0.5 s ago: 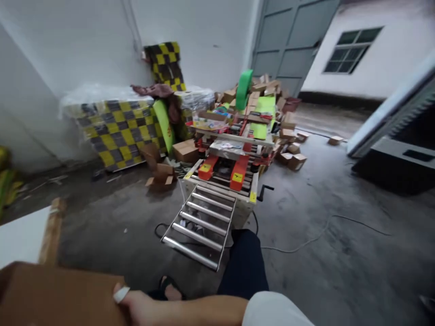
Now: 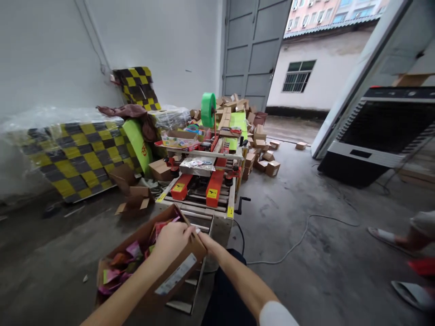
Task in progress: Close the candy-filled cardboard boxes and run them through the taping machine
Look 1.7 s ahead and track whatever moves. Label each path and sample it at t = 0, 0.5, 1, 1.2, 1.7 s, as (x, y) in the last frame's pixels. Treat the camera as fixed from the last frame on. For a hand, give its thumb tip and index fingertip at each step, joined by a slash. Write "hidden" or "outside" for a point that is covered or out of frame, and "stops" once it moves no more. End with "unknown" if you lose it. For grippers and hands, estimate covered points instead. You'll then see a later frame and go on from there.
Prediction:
candy-filled cardboard box: (150, 264) (166, 248) (164, 249) stops
left hand: (192, 224)/(188, 237) (198, 221)/(196, 224) (171, 257)/(170, 233) (186, 246)/(181, 226) (157, 235)/(167, 223)

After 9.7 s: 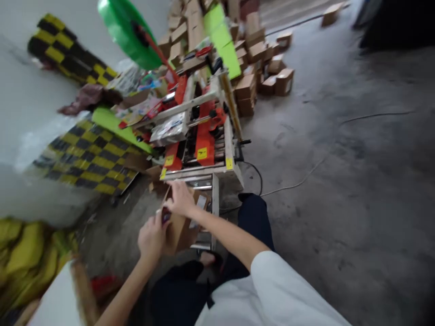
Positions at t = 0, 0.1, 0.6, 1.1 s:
candy-filled cardboard box: (180, 220) (180, 215) (179, 214) (181, 204)
left hand: (167, 219)/(159, 213) (168, 220)/(167, 213) (169, 210)/(171, 209) (171, 201)/(171, 192)
right hand: (169, 198)/(168, 183) (172, 197)/(171, 183) (174, 205)/(172, 194) (183, 238)/(172, 211)

